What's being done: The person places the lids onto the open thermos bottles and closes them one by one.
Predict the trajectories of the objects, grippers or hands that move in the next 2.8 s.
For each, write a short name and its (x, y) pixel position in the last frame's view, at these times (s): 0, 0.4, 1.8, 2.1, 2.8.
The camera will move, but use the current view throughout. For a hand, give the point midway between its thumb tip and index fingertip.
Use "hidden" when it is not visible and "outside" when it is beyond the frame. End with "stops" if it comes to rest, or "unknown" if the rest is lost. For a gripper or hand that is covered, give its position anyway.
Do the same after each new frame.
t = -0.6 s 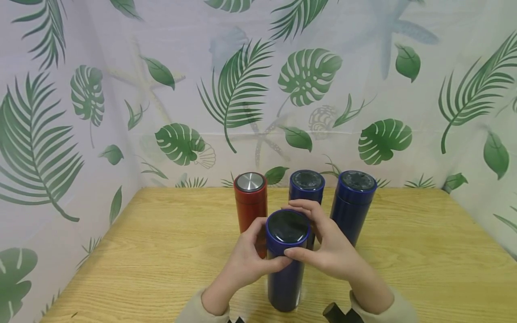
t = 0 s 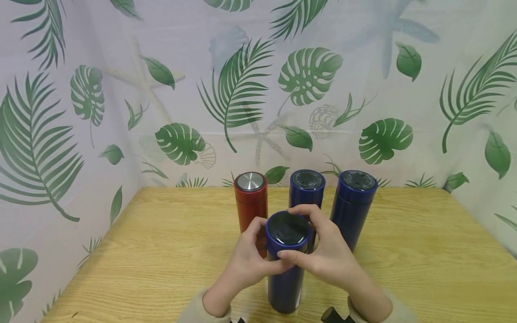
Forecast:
blue thermos bottle: (285, 279) (285, 279) (228, 246) (217, 240) (207, 226)
blue thermos lid with black top: (288, 231) (288, 232) (219, 209) (207, 204) (197, 190)
left hand: (291, 235) (290, 238) (233, 216) (222, 210) (213, 196)

